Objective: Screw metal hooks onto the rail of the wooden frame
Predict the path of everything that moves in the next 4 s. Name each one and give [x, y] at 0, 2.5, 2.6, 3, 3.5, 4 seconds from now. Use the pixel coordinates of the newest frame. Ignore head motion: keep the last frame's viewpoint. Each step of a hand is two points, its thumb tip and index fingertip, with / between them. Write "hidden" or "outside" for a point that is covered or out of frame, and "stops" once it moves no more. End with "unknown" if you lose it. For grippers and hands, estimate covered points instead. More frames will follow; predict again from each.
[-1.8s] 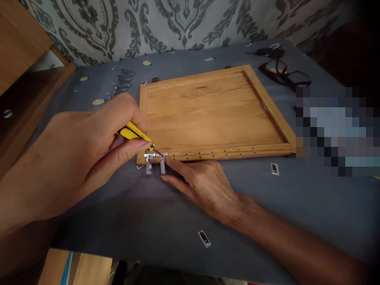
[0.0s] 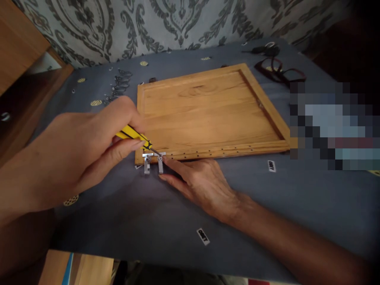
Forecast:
right hand: [162, 175]/[163, 163] [166, 165]/[170, 139] [170, 158]/[173, 136] [170, 158]/[173, 135] [170, 162]/[171, 134] [178, 156]/[172, 133]

